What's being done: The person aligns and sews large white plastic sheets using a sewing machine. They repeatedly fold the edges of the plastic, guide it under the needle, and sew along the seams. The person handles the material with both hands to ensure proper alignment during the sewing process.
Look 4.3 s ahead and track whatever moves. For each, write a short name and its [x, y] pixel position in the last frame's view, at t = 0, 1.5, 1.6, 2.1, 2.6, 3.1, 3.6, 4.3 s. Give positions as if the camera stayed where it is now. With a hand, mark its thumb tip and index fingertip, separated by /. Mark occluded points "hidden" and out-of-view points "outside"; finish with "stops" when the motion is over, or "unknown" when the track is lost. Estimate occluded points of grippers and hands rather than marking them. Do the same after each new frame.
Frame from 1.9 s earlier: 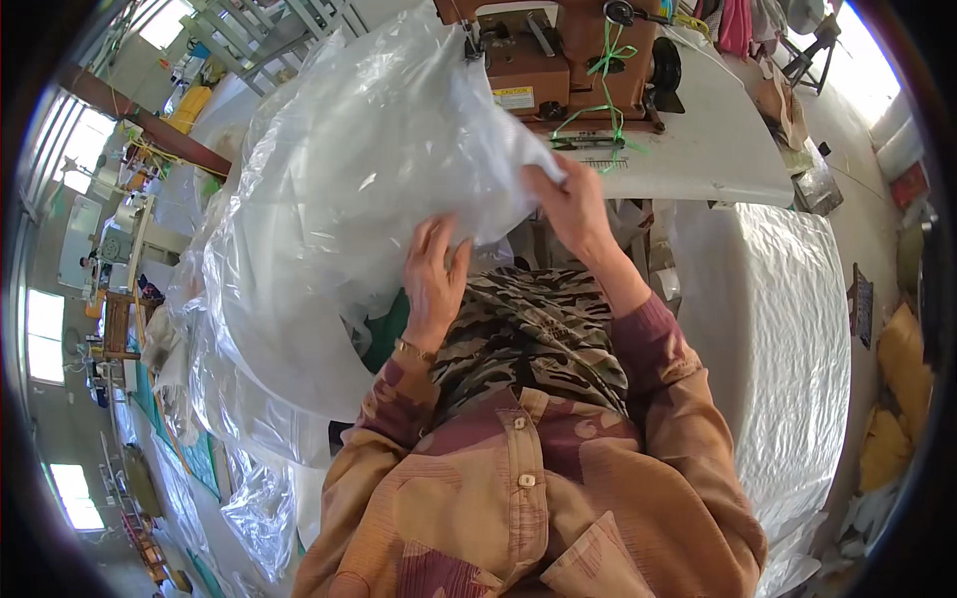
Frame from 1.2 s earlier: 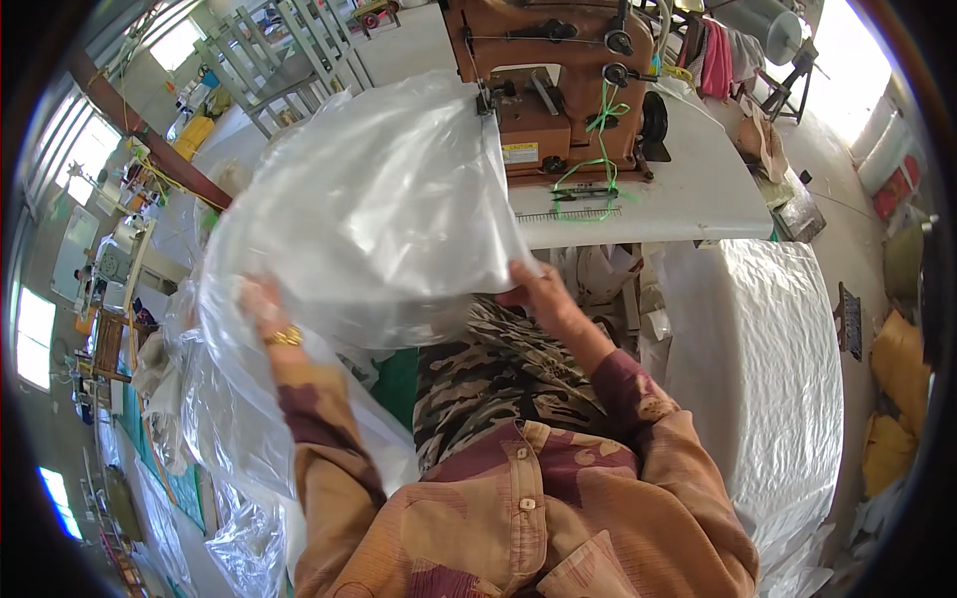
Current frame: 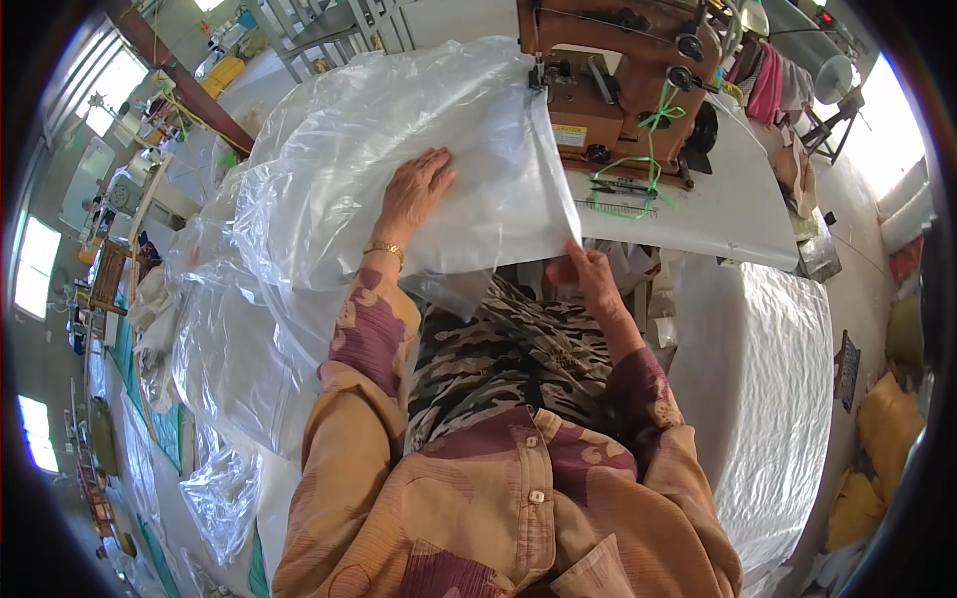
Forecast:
white sack with clear plastic liner: [411, 179] [385, 210] [386, 203] [390, 195] [396, 203] [401, 215] [400, 207] [404, 229]
left hand: [450, 174]/[445, 156] [471, 228]/[464, 223] [460, 220]/[454, 214] [509, 235]/[503, 232] [529, 250]/[528, 245] [535, 274]/[542, 262] [481, 259]/[485, 244] [509, 372]/[509, 350]
right hand: [568, 244]/[554, 259] [494, 264]/[500, 258] [494, 240]/[500, 241] [539, 202]/[543, 167] [547, 245]/[536, 241] [558, 238]/[529, 258] [561, 239]/[548, 257] [562, 235]/[544, 252]

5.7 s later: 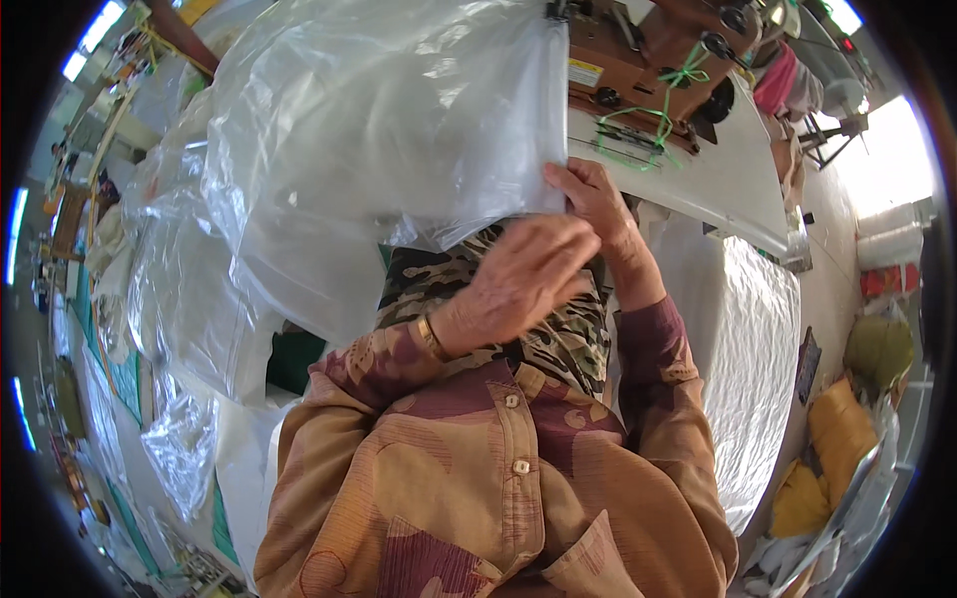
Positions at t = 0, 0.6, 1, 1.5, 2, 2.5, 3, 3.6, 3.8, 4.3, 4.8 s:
white sack with clear plastic liner: [389, 142] [392, 102] [388, 88] [373, 81] [363, 85] [354, 90] [348, 92] [341, 103] [340, 106] [339, 103] [329, 108]
black thread snips: [630, 139] [630, 139] [630, 139] [630, 139] [630, 139] [630, 139] [629, 175] hidden hidden hidden hidden
left hand: [570, 269]/[589, 240] [524, 202]/[533, 192] [526, 152]/[533, 149] [543, 67]/[546, 64] [500, 44]/[510, 25] [471, 33]/[470, 32] [446, 32]/[443, 30] [449, 32]/[446, 31] [451, 31]/[448, 31] [455, 30]/[451, 33] [448, 34]/[447, 33]
right hand: [545, 166]/[537, 186] [558, 99]/[565, 84] [563, 71]/[557, 35] [557, 72]/[556, 36] [554, 68]/[556, 34] [567, 78]/[570, 54] [640, 146]/[643, 135] [645, 219]/[646, 202] [625, 258]/[627, 248] [565, 229]/[567, 227] [611, 277]/[617, 284]

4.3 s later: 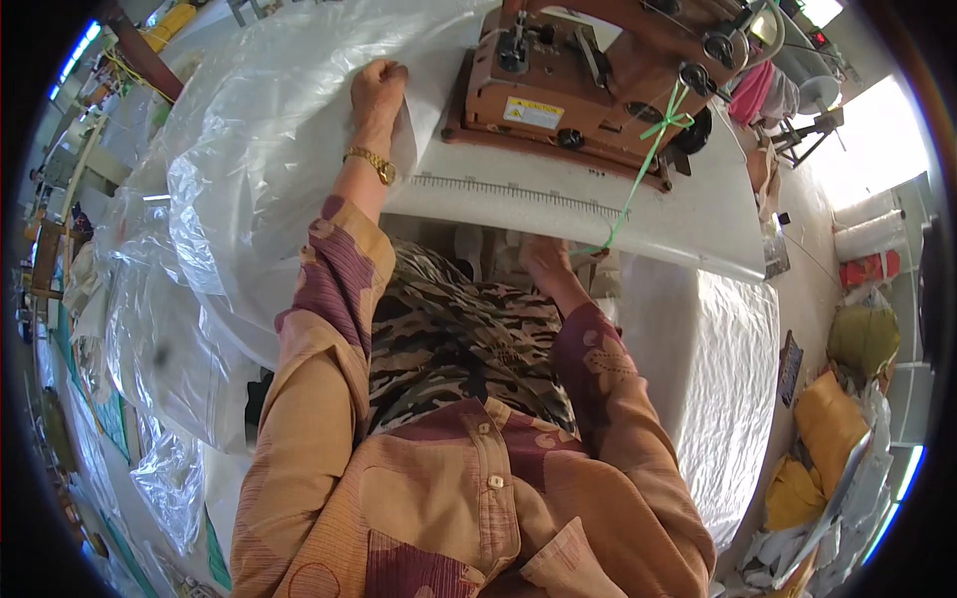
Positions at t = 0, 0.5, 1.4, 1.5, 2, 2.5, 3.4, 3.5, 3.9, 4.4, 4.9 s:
white sack with clear plastic liner: [287, 157] [281, 162] [288, 164] [283, 169] [294, 149] [275, 161] [403, 202] [415, 208] [353, 226] [388, 222] [446, 165]
black thread snips: hidden hidden [477, 40] [467, 48] [724, 219] stops
left hand: [403, 67]/[400, 69] [396, 72]/[396, 70] [392, 65]/[395, 63] [386, 66]/[390, 63] [389, 66]/[391, 63] [380, 92]/[379, 86] [277, 133]/[258, 108] [276, 156]/[263, 145] [252, 327]/[250, 334] [337, 90]/[326, 56] outside
right hand: [531, 264]/[533, 261] [580, 315]/[586, 320] [474, 52]/[498, 48] [472, 64]/[493, 55] [715, 216]/[721, 216] [653, 185]/[650, 176] [580, 330]/[565, 299] [608, 314]/[594, 284] [613, 163]/[605, 144] [592, 122]/[607, 74] [597, 188]/[571, 197]

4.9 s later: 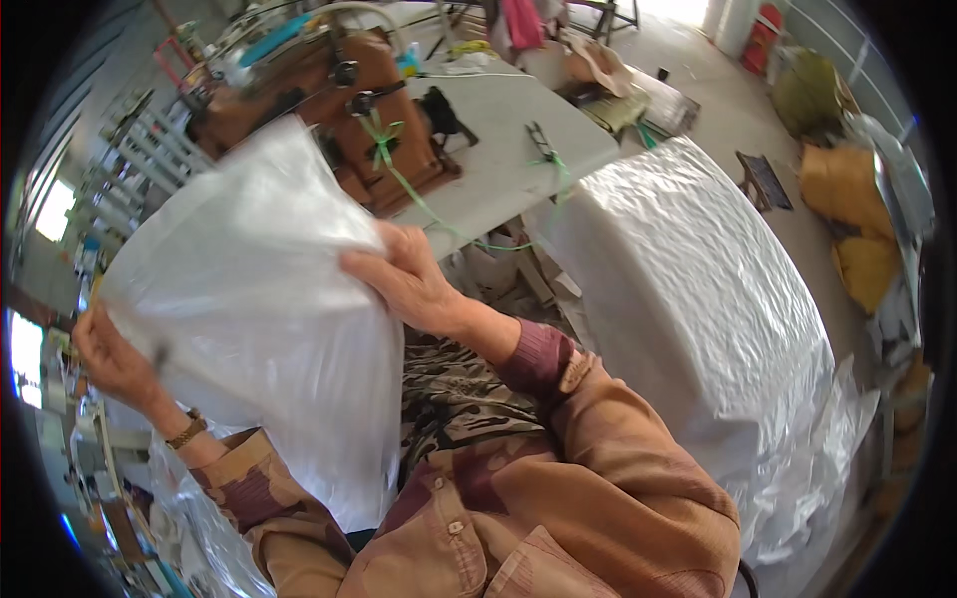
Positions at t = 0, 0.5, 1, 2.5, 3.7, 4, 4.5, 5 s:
white sack with clear plastic liner: [269, 306] [345, 343] [349, 332] [349, 332] [349, 332] [349, 332] [349, 332] hidden
white woven plastic sheet: [703, 292] [703, 292] [692, 275] [690, 271] [676, 309] [663, 299] [628, 188] hidden
left hand: [112, 302]/[114, 296] [256, 267]/[250, 270] [235, 336]/[222, 315] [281, 425]/[271, 408] [580, 392]/[584, 386] [574, 447]/[603, 393] [482, 382]/[474, 324] [192, 415]/[163, 392]
right hand: [344, 248]/[350, 262] [534, 286]/[539, 281] [562, 279]/[563, 278] [755, 235]/[744, 241] [693, 242]/[674, 250] [711, 228]/[715, 211] [568, 366]/[555, 263] [743, 190]/[722, 152]

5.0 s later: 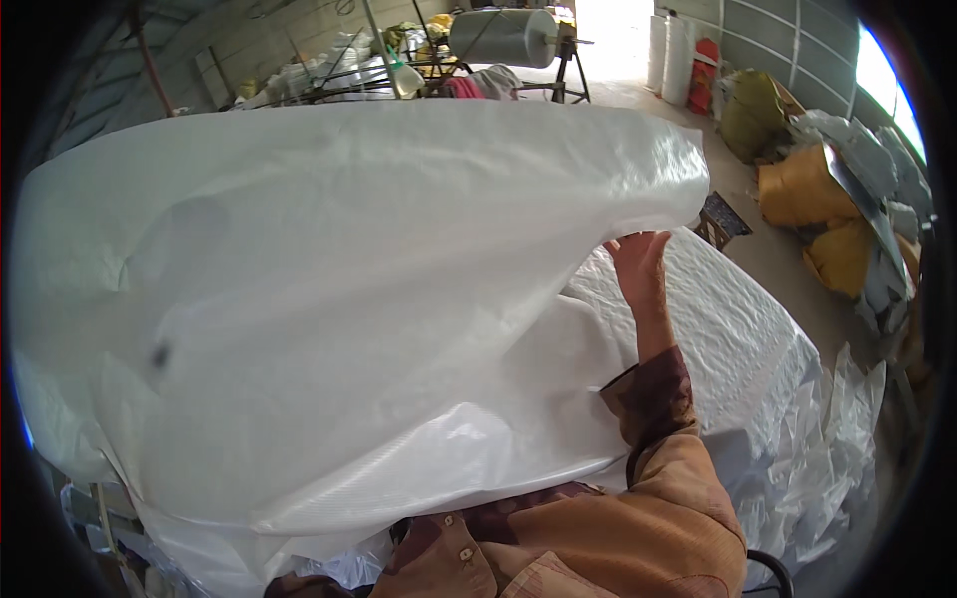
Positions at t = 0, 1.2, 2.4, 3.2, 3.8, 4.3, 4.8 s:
white woven plastic sheet: [366, 306] [330, 454] [342, 465] [347, 465] [320, 451] [298, 417] [310, 399]
left hand: [205, 466]/[177, 445] [299, 338]/[298, 335] [340, 347]/[331, 344] [333, 344]/[326, 347] [291, 311]/[277, 318] [226, 247]/[216, 266] [238, 250]/[238, 261]
right hand: [654, 225]/[636, 199] [375, 407]/[357, 390] [368, 326]/[364, 322] [343, 334]/[347, 330] [305, 342]/[302, 310] [346, 388]/[340, 382] [346, 363]/[336, 344]

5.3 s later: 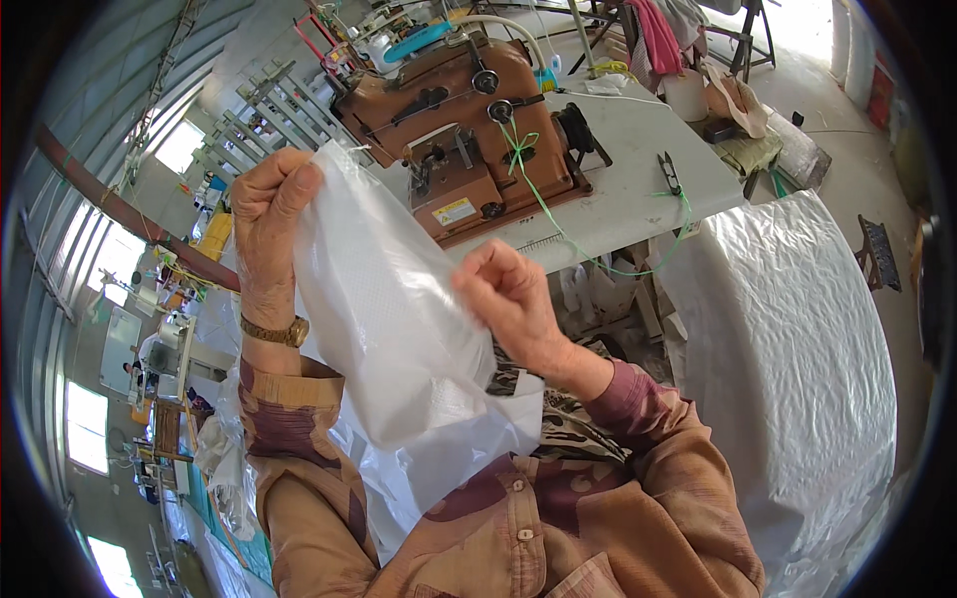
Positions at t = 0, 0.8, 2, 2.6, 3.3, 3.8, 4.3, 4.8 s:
white woven plastic sheet: [411, 336] [416, 326] [458, 361] [452, 367] [452, 359] [444, 336] [451, 344] [445, 326]
left hand: [311, 166]/[326, 175] [369, 115]/[372, 116] [461, 193]/[454, 200] [465, 192]/[461, 212] [439, 190]/[434, 201] [432, 177]/[423, 199] [437, 182]/[425, 199] [424, 185]/[424, 196]
right hand: [459, 278]/[469, 288] [455, 336]/[491, 288] [476, 238]/[483, 242] [480, 260]/[474, 205] [488, 266]/[493, 244] [437, 200]/[448, 207] [459, 222]/[455, 184] [443, 205]/[428, 192]

